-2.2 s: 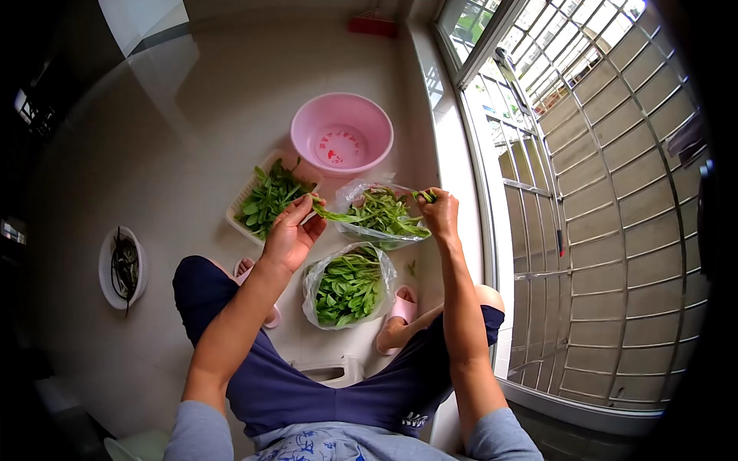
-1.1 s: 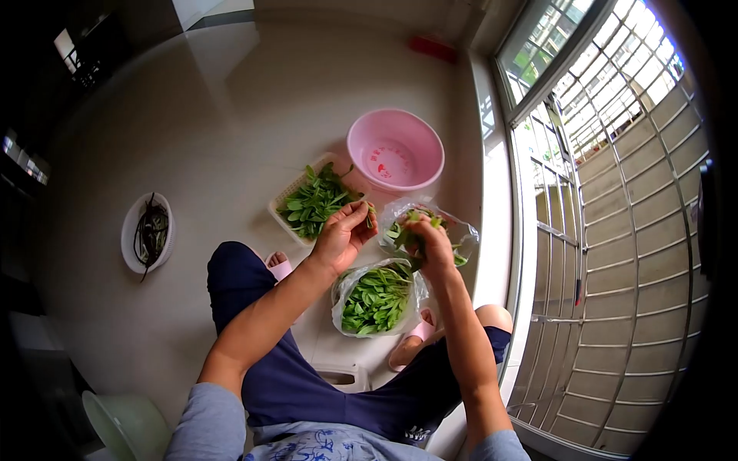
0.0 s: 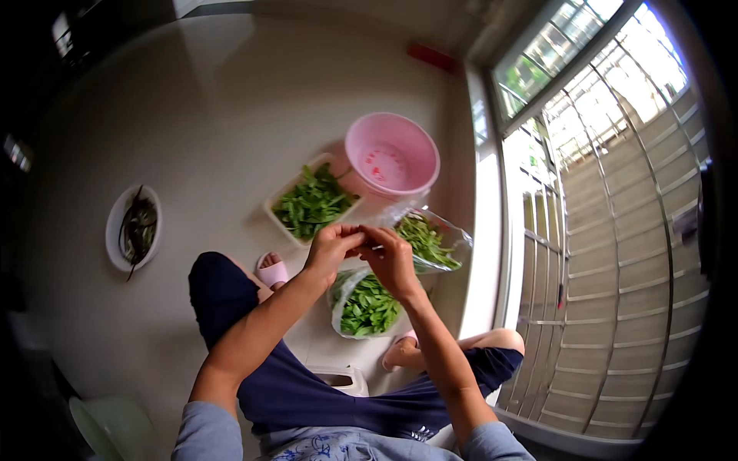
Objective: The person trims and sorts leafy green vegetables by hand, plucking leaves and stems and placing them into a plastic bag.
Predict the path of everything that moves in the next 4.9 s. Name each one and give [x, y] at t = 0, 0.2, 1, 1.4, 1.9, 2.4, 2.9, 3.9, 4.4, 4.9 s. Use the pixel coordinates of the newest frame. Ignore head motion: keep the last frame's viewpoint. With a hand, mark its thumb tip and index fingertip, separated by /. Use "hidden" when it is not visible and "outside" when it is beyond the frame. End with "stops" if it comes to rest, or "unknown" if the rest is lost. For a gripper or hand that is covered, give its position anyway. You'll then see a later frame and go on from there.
left hand: [360, 233]/[363, 232] [386, 245]/[384, 241] [352, 241]/[355, 239] [371, 244]/[374, 241] [360, 240]/[363, 237] [363, 240]/[367, 235] [351, 242]/[356, 238] [402, 285]/[407, 265] [411, 276]/[411, 269] [409, 264]/[409, 264]
right hand: [363, 249]/[362, 229] [414, 248]/[417, 236] [407, 305]/[407, 303] [450, 272]/[456, 265] [432, 271]/[431, 271] [435, 278]/[433, 277] [391, 294]/[387, 283] [430, 295]/[426, 288] [442, 268]/[433, 265] [417, 285]/[418, 290]

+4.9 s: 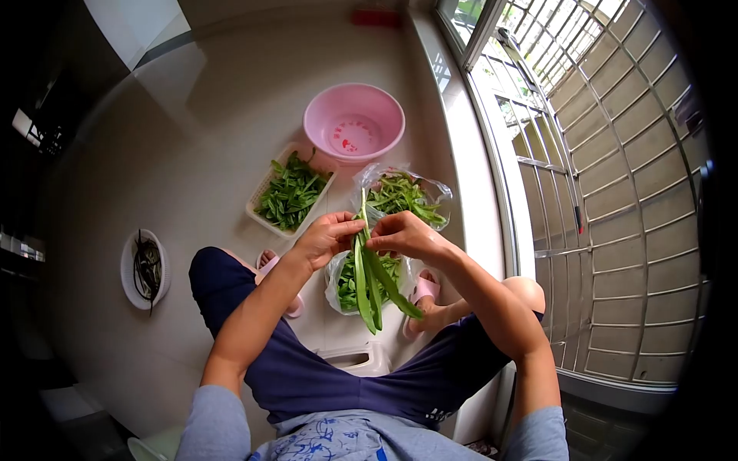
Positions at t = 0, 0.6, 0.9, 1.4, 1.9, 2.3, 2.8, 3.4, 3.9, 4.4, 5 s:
leafy green stalk with long pale stem: [368, 264] [365, 264] [359, 260] [358, 260] [360, 247] [358, 263] [359, 276] [340, 294] [329, 289] [304, 261] [318, 242]
long green leaf: hidden hidden hidden hidden [391, 266] [397, 229] [374, 210] [361, 196] [342, 205] hidden hidden
left hand: [360, 223]/[363, 222] [353, 230]/[357, 229] [352, 225]/[350, 226] [348, 224]/[347, 226] [346, 218]/[346, 216] [346, 226]/[355, 221] [365, 236]/[374, 242] [343, 234]/[334, 253] [337, 239]/[347, 245] [286, 228]/[293, 234] [290, 209]/[297, 215]
right hand: [369, 243]/[377, 247] [371, 243]/[366, 251] [368, 239]/[363, 251] [367, 244]/[363, 249] [372, 224]/[371, 229] [400, 192]/[397, 193] [398, 184]/[395, 188] [371, 193]/[363, 186] [334, 224]/[338, 231] [299, 174]/[301, 174] [325, 244]/[330, 244]

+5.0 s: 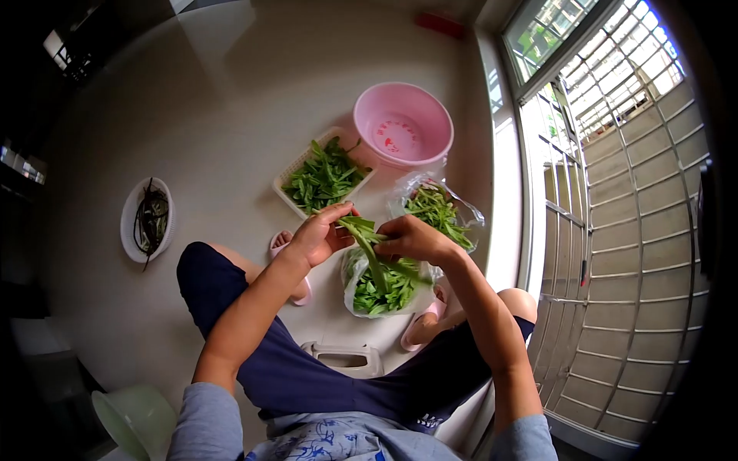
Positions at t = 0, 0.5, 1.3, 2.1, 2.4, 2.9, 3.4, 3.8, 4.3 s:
leafy green stalk with long pale stem: [369, 245] [419, 240] [421, 257] [414, 263] [410, 264] [406, 259] [398, 253] [397, 269] [399, 277]
long green leaf: hidden hidden hidden [445, 277] [437, 285] [448, 268] [465, 234] [464, 234] [416, 233]
left hand: [346, 204]/[352, 213] [405, 222]/[405, 223] [417, 243]/[411, 241] [408, 241]/[400, 243] [407, 241]/[398, 244] [405, 236]/[395, 241] [395, 234]/[389, 239] [398, 240]/[392, 250] [401, 244]/[401, 255]
right hand: [377, 251]/[378, 250] [441, 243]/[437, 238] [445, 254]/[439, 252] [438, 262]/[428, 258] [430, 269]/[425, 269] [439, 251]/[434, 254] [470, 219]/[464, 218] [474, 224]/[470, 220] [430, 219]/[424, 217]

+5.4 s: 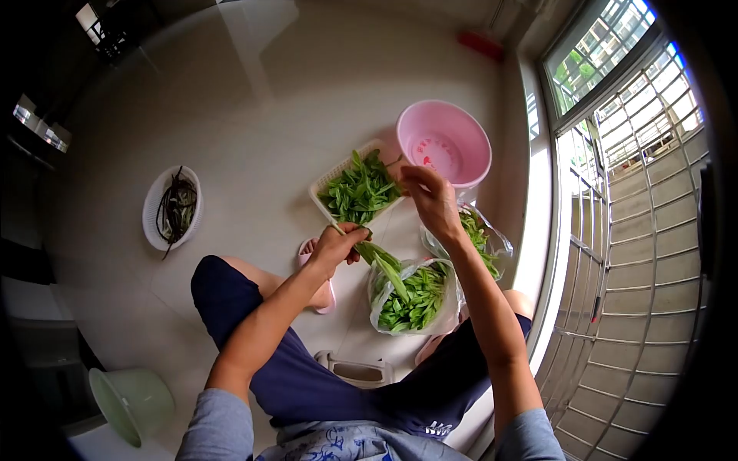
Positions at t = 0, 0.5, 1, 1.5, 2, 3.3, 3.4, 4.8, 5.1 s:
leafy green stalk with long pale stem: [376, 256] [392, 254] [425, 277] [432, 278] [441, 264] [497, 281] [493, 280] [471, 296] [469, 296]
left hand: [366, 232]/[369, 241] [388, 230]/[386, 240] [421, 240]/[418, 246] [423, 236]/[420, 242] [447, 248]/[444, 250] [488, 272]/[486, 276] [481, 266]/[480, 268] [471, 279]/[468, 275] [468, 278]/[464, 274]
right hand: [412, 182]/[410, 161] [411, 263]/[411, 259] [433, 266]/[428, 259] [440, 261]/[431, 265] [450, 268]/[444, 269] [520, 258]/[513, 257] [515, 255]/[508, 253] [482, 265]/[473, 262] [478, 265]/[469, 258]

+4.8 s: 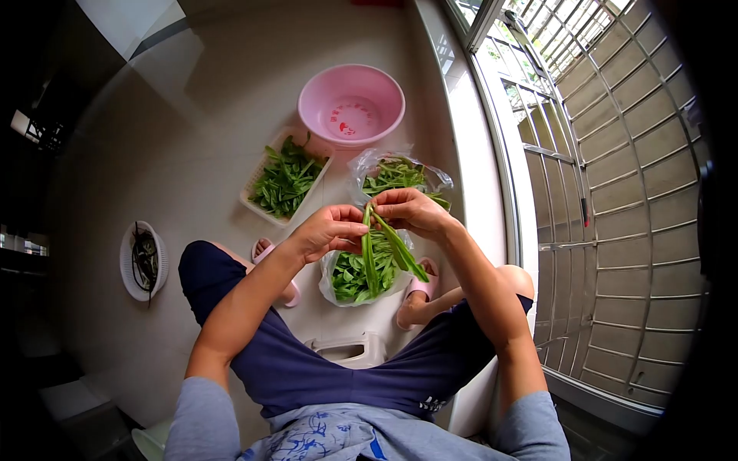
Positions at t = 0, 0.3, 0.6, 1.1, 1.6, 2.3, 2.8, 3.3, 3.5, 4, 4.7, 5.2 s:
clear plastic bag of leafy greens: [363, 270] [363, 270] [363, 270] [363, 270] [363, 270] [354, 263] [327, 270] [336, 273] [342, 272] [353, 263] [360, 258] [365, 258]
leafy green stalk with long pale stem: [378, 244] [375, 244] [369, 249] [378, 230] [357, 204] [297, 188] hidden hidden hidden hidden hidden hidden
left hand: [365, 226]/[366, 223] [362, 226]/[362, 224] [361, 229]/[359, 226] [366, 259]/[372, 268] [348, 235]/[351, 246] [318, 283]/[319, 288] [308, 251]/[307, 246] [357, 265]/[349, 251] [345, 251]/[339, 230] [321, 300]/[328, 281] [314, 298]/[321, 284] [316, 297]/[322, 285]
right hand: [378, 208]/[371, 207] [373, 209]/[363, 205] [367, 212]/[358, 209] [386, 185]/[378, 187] [371, 166]/[365, 165] [311, 155]/[308, 156] [296, 168]/[299, 163] [359, 257]/[353, 254] [407, 223]/[406, 221] [388, 229]/[386, 226] [386, 241]/[388, 223] [393, 236]/[396, 232]

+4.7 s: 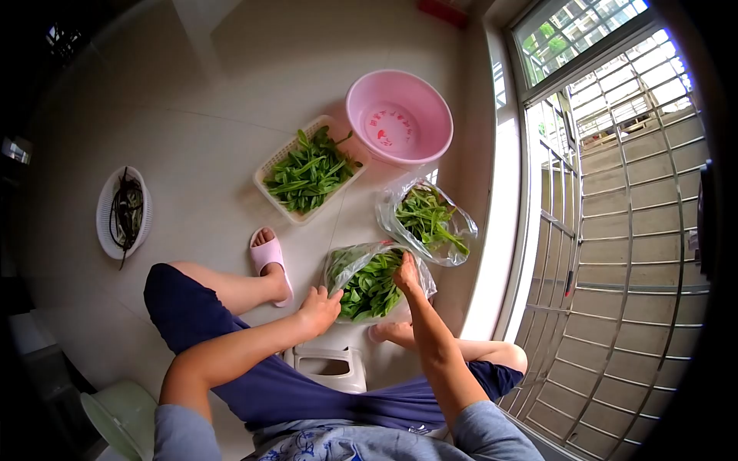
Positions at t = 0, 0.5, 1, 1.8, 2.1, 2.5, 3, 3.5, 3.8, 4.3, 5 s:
slender leafy green stalk: hidden hidden [382, 296] [394, 332] [390, 322] [382, 311] [387, 307] [387, 304] [383, 308] [390, 262] [375, 247]
left hand: [323, 317]/[332, 303] [326, 317]/[334, 306] [324, 317]/[329, 303] [364, 341]/[370, 331] [369, 325]/[373, 323] [361, 315]/[363, 311] [353, 306]/[355, 297] [351, 296]/[353, 289] [346, 286]/[350, 283] [356, 274]/[357, 272] [348, 265]/[348, 261]
right hand: [398, 269]/[404, 251] [403, 264]/[405, 259] [396, 301]/[392, 301] [400, 333]/[395, 323] [403, 331]/[404, 315] [406, 300]/[407, 287] [425, 308]/[414, 298] [421, 310]/[418, 306] [417, 324]/[414, 320] [431, 249]/[430, 245] [428, 238]/[428, 229]

